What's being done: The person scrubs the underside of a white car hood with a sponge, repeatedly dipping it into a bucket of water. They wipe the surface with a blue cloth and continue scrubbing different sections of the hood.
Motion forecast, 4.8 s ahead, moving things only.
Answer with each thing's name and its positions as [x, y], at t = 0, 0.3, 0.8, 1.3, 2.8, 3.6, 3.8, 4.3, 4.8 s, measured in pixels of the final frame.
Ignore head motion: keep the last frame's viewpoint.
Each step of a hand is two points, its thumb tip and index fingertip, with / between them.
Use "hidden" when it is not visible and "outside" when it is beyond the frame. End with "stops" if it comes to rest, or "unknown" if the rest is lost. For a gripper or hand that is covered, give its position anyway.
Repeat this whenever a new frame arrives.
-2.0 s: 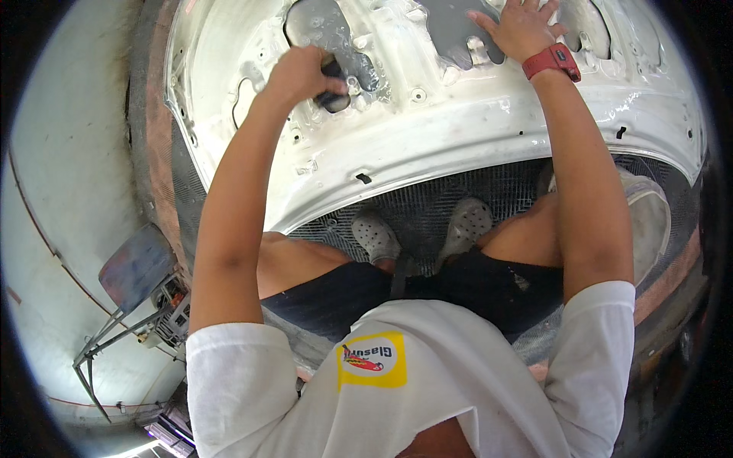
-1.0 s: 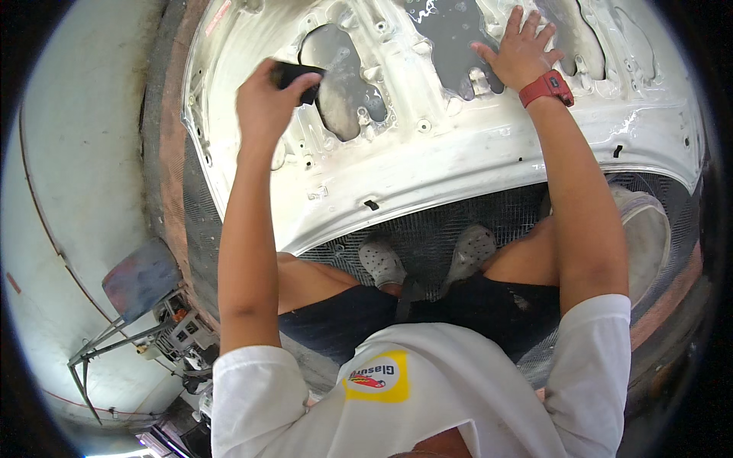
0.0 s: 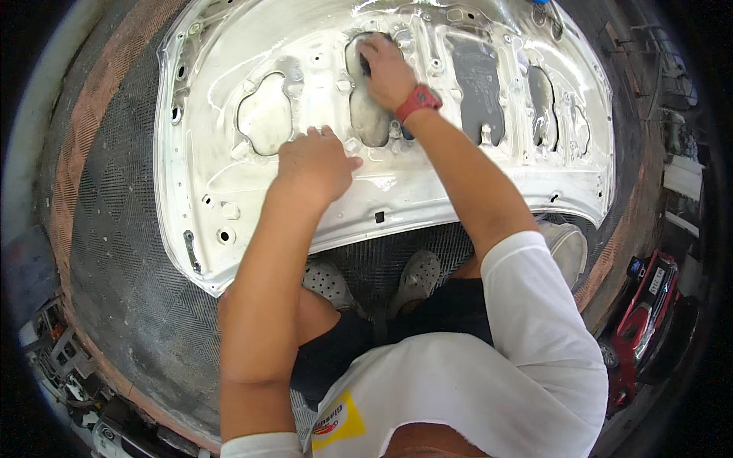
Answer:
black sanding sponge: [369, 55] [365, 56] [371, 102] [404, 78] [366, 113] [401, 108] [409, 104] [356, 82] [356, 100]
left hand: [355, 159]/[321, 138] [362, 172]/[331, 153] [346, 158]/[315, 149] [338, 141]/[307, 136] [338, 137]/[311, 121] [341, 139]/[313, 123] [349, 135]/[319, 115] [348, 61]/[353, 57] [370, 112]/[355, 87]
right hand: [371, 69]/[359, 44] [373, 70]/[353, 43] [391, 125]/[362, 101] [409, 66]/[401, 63] [377, 125]/[368, 111] [409, 118]/[407, 102] [415, 112]/[413, 96] [424, 82]/[434, 66] [494, 88]/[510, 80]

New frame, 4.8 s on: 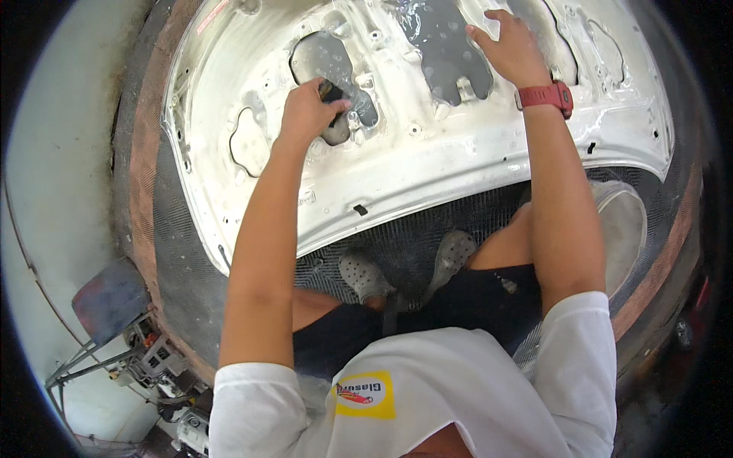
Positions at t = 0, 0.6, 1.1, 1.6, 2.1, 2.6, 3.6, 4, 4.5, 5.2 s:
black sanding sponge: [330, 97] [335, 112] [342, 119] [340, 99] [363, 109] [364, 101] [328, 109] [331, 124] [338, 104] [328, 92]
left hand: [346, 104]/[326, 85] [344, 121]/[332, 97] [340, 134]/[332, 117] [344, 112]/[329, 91] [350, 104]/[367, 95] [360, 113]/[357, 94] [345, 111]/[318, 107] [333, 124]/[327, 106] [339, 129]/[350, 95] [330, 115]/[346, 83]
right hand: [467, 29]/[491, 12] [456, 67]/[477, 34] [454, 69]/[475, 34] [453, 70]/[478, 35] [454, 78]/[474, 34] [456, 75]/[473, 33] [454, 74]/[476, 31] [454, 77]/[472, 31] [454, 60]/[472, 24] [458, 71]/[475, 28]

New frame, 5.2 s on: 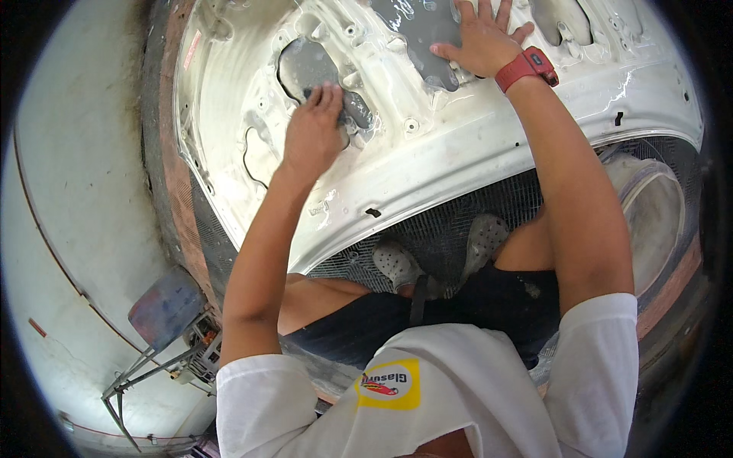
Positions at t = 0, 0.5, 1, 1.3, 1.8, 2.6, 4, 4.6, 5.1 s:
black sanding sponge: [321, 101] [286, 62] [316, 75] [329, 103] [339, 103] [303, 94] [342, 98] [323, 106] [320, 113]
left hand: [328, 123]/[337, 87] [298, 77]/[293, 50] [311, 100]/[330, 64] [324, 127]/[347, 95] [341, 122]/[347, 99] [310, 86]/[305, 77] [353, 107]/[330, 98] [340, 119]/[323, 101] [332, 119]/[312, 100]
right hand: [451, 48]/outside [447, 45]/outside [443, 48]/[463, 0] [442, 47]/outside [441, 44]/outside [433, 45]/outside [442, 52]/[461, 1] unknown

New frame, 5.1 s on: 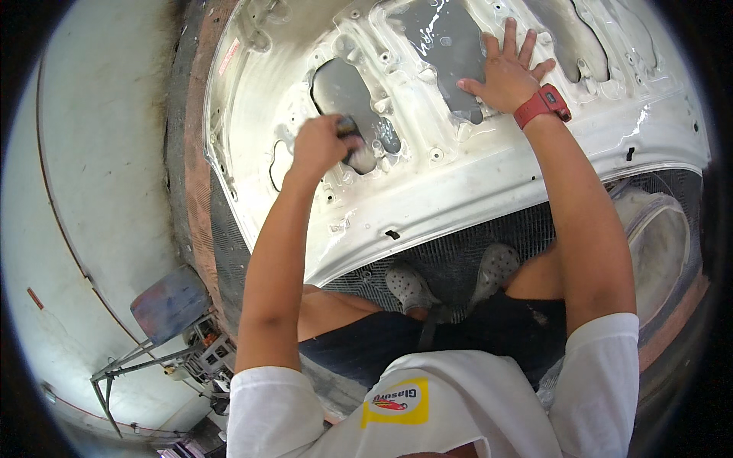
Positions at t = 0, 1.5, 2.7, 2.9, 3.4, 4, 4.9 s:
black sanding sponge: [347, 134] [348, 115] [362, 139] [332, 116] [341, 101] [376, 71] [374, 38]
left hand: [358, 141]/[340, 121] [363, 131]/[346, 110] [343, 141]/[376, 121] [314, 125]/[339, 105] [331, 103]/[337, 98] [389, 86]/[364, 55] [379, 54]/[362, 23]

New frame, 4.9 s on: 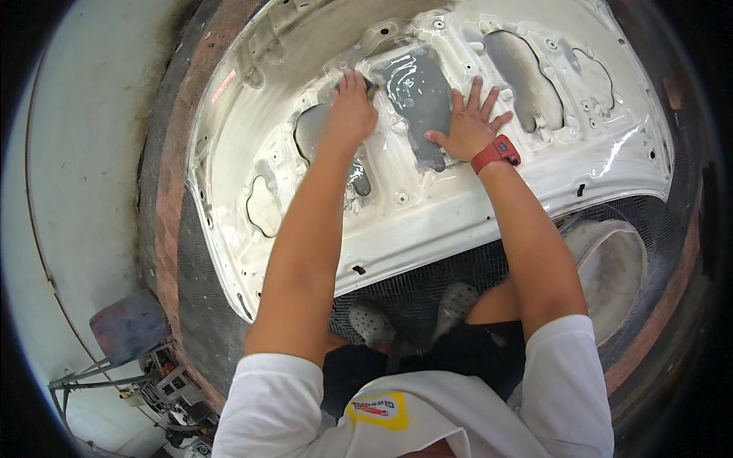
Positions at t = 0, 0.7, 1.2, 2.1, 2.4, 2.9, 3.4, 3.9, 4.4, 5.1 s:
black sanding sponge: [362, 87] [403, 69] [370, 58] [418, 61] [459, 55] [405, 77] [510, 139] [519, 151] [436, 197] [333, 234]
left hand: [365, 102]/[354, 72] [342, 207]/[327, 173] [367, 251]/[355, 212] [369, 265]/[359, 224] [367, 262]/[355, 223] [374, 267]/[363, 228] [372, 259]/[362, 222] [368, 258]/[359, 220] [362, 253]/[352, 216] [277, 200]/[268, 186]
right hand: [431, 134]/[458, 91] [395, 82]/[390, 58] [365, 86]/[349, 62] [407, 73]/[422, 48] [439, 68]/[442, 46] [402, 89]/[401, 70] [521, 167]/[494, 137] [521, 177]/[507, 150] [424, 218]/[427, 180] [341, 255]/[328, 229]

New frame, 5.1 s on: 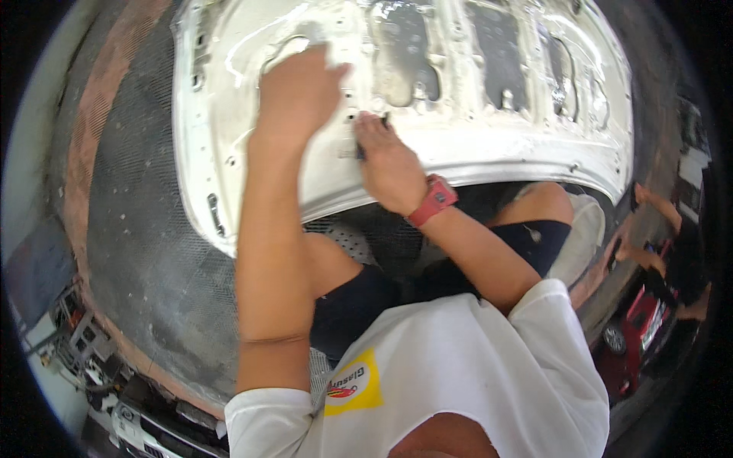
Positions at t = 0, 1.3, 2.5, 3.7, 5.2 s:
black sanding sponge: [371, 133] [394, 224] outside outside hidden
white plastic bucket: [582, 235] [565, 236] [553, 258] [524, 381] [137, 336]
left hand: [346, 68]/[321, 51] [391, 221]/[380, 214] outside outside unknown
right hand: [375, 159]/[365, 125] [531, 244]/[533, 227] [516, 253]/[517, 234] [574, 366]/[560, 377] [167, 396]/[172, 382]

